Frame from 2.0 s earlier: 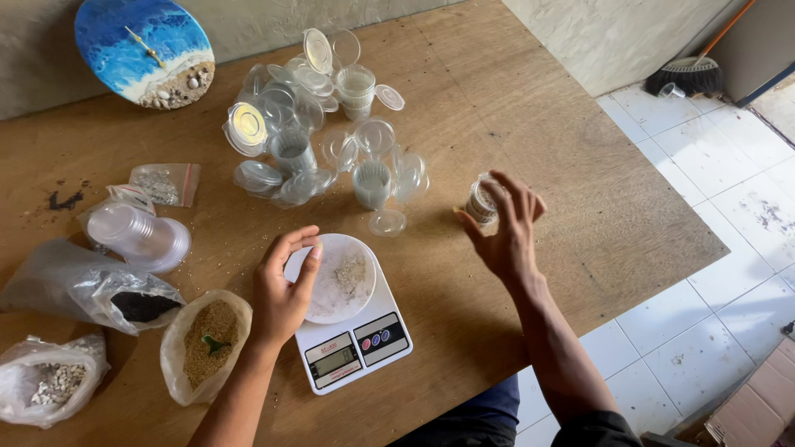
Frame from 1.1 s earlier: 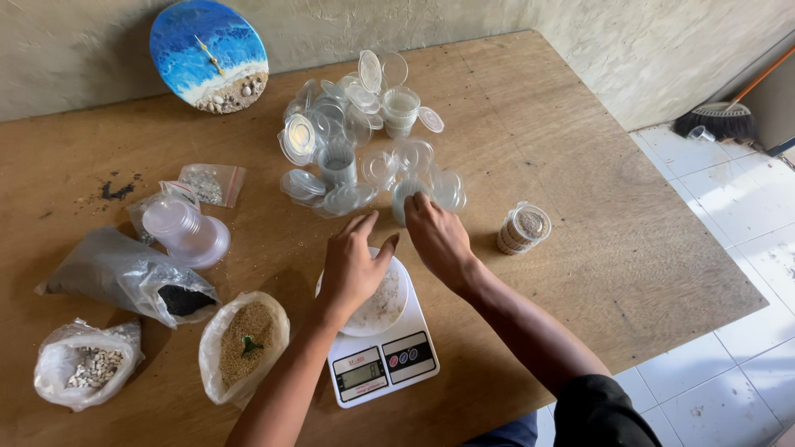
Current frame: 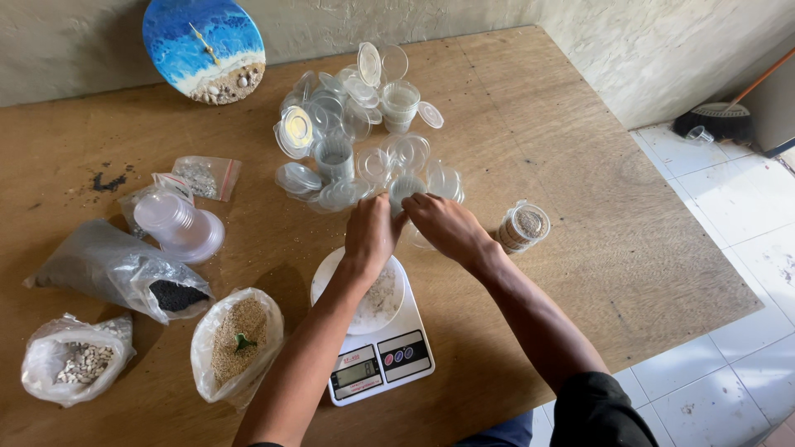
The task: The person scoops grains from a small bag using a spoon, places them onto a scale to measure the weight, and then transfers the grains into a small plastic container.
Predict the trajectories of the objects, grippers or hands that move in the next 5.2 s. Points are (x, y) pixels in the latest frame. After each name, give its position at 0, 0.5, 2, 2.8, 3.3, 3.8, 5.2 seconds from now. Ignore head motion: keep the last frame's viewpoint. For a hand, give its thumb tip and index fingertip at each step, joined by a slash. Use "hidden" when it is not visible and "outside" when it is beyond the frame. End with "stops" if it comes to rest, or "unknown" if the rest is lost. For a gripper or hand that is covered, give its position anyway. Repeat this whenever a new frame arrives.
left hand: (412, 208)/(389, 203) (409, 205)/(392, 206) (411, 213)/(393, 211) (414, 212)/(395, 214) (424, 206)/(394, 199) (427, 207)/(398, 189) (426, 217)/(403, 224)
right hand: (420, 212)/(415, 217) (416, 210)/(416, 213) (424, 205)/(415, 210) (414, 202)/(413, 204) (416, 200)/(416, 199) (423, 196)/(423, 197) (424, 161)/(428, 165)

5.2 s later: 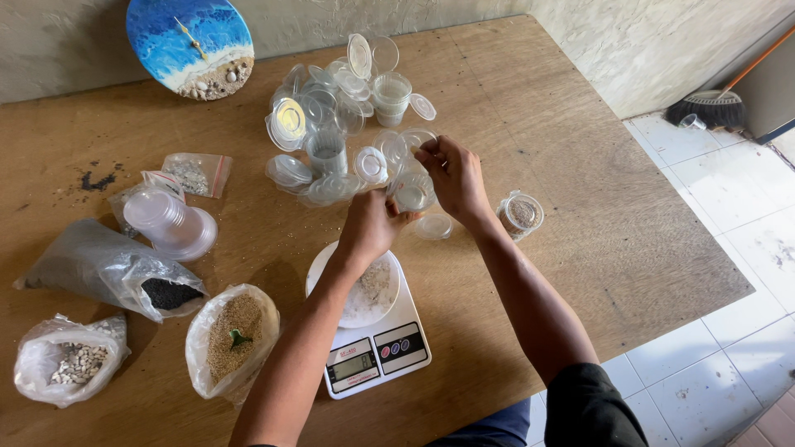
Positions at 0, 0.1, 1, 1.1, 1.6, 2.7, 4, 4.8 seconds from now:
left hand: (420, 211)/(398, 218) (419, 212)/(398, 218) (409, 214)/(396, 213) (407, 214)/(394, 212) (404, 216)/(399, 196) (405, 217)/(401, 186) (404, 203)/(385, 192) (411, 213)/(378, 185)
right hand: (417, 154)/(421, 158) (418, 152)/(422, 157) (398, 187)/(408, 183) (397, 188)/(405, 182) (398, 181)/(412, 191) (392, 183)/(403, 184) (419, 166)/(418, 166) (420, 169)/(416, 180)

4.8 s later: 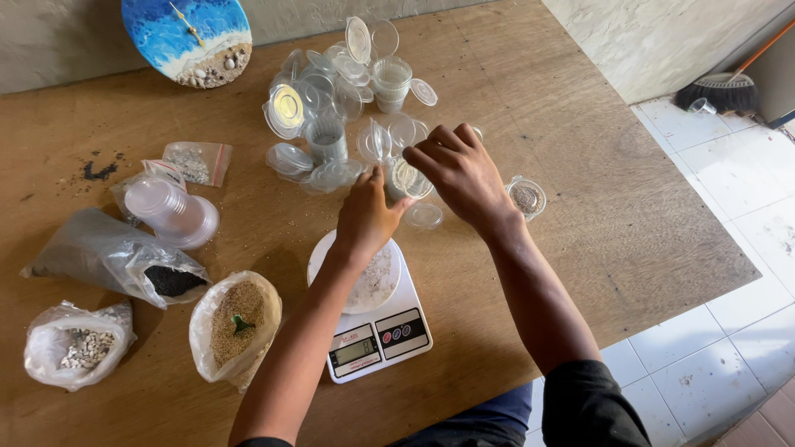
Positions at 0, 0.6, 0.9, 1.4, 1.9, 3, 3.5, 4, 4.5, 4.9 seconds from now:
small clear plastic cup with hinged lid: (415, 178) (332, 235) (281, 270) (284, 280) (309, 292) (317, 283) (309, 286) (281, 309) (274, 315) (328, 276)
green plastic spoon: (241, 324) (241, 324) (241, 324) (241, 324) (241, 324) (241, 324) (241, 324) (240, 316) (238, 308) (242, 325)
left hand: (410, 197)/(377, 169) (310, 243)/(331, 223) (278, 274)/(310, 251) (280, 280)/(293, 253) (263, 298)/(272, 250) (295, 295)/(269, 247) (301, 297)/(274, 250) (216, 300)/(215, 312) (228, 283)/(227, 304) (322, 283)/(285, 254)
right hand: (417, 150)/(413, 161) (312, 270)/(321, 275) (292, 307)/(285, 305) (304, 324)/(311, 305) (341, 301)/(338, 304) (360, 278)/(344, 269) (338, 276)/(305, 273) (183, 353)/(161, 356) (202, 342)/(193, 343) (190, 345)/(186, 342)

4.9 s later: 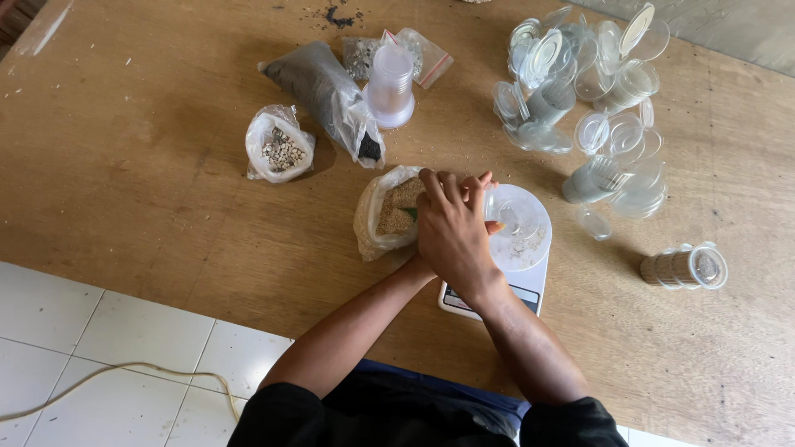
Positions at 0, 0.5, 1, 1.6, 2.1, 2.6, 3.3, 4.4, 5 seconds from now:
green plastic spoon: (410, 212) (418, 206) (421, 203) (438, 192) (522, 167) (544, 215) (531, 214) (546, 215) (532, 224)
left hand: (494, 221)/(484, 177) (488, 178)/(464, 187) (492, 177)/(461, 170) (496, 205)/(489, 174) (510, 219)/(497, 168) (514, 217)/(499, 164) (512, 217)/(502, 167) (535, 241)/(510, 167) (439, 265)/(410, 152)
right hand: (423, 199)/(417, 196) (428, 197)/(428, 197) (439, 197)/(443, 203) (464, 187)/(467, 200) (563, 171)/(560, 184) (587, 221)/(582, 229) (566, 218)/(567, 227) (590, 229)/(589, 232) (579, 235)/(578, 243)

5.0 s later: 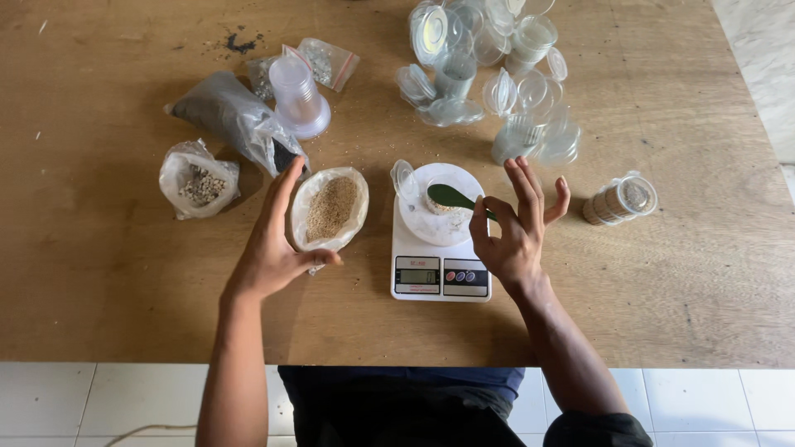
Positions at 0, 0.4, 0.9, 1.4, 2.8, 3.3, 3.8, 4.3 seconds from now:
green plastic spoon: (455, 199) (349, 238) (336, 215) (345, 210) (339, 215) (346, 216) (348, 206) (439, 159)
left hand: (346, 260)/(292, 159) (338, 274)/(289, 171) (340, 239)/(302, 166) (339, 270)/(306, 176) (340, 268)/(304, 179) (340, 269)/(303, 178) (342, 268)/(308, 179) (344, 264)/(313, 179)
right hand: (481, 199)/(482, 207) (374, 235)/(376, 234) (356, 224)/(357, 222) (363, 220)/(363, 221) (350, 222)/(359, 226) (363, 219)/(367, 232) (370, 206)/(376, 226) (459, 156)/(450, 174)

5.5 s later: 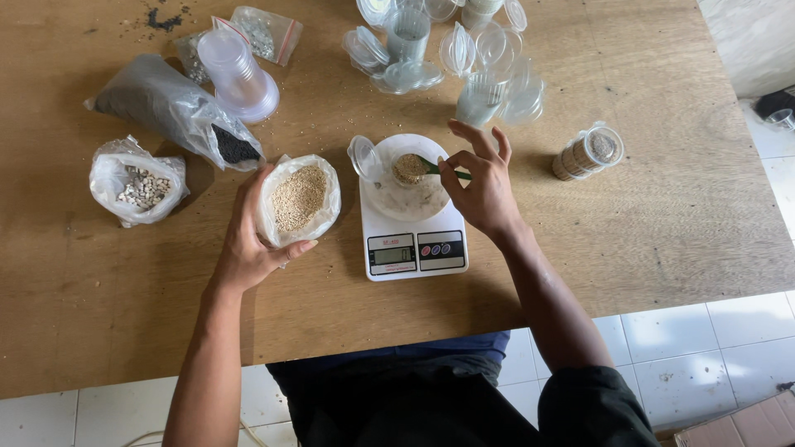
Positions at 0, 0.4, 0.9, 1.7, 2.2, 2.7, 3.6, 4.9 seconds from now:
green plastic spoon: (424, 166) (428, 161) (426, 158) (426, 161) (438, 153) (347, 187) (285, 213) (300, 206)
plastic bag of tan grains: (298, 200) (297, 200) (297, 201) (297, 201) (298, 205) (287, 206) (277, 209) (280, 209)
right hand: (445, 165)/(447, 175) (445, 159)/(452, 168) (445, 160)/(453, 169) (441, 158)/(450, 166) (459, 152)/(465, 161) (380, 189)/(382, 197) (296, 208)/(306, 211) (308, 203)/(315, 206)

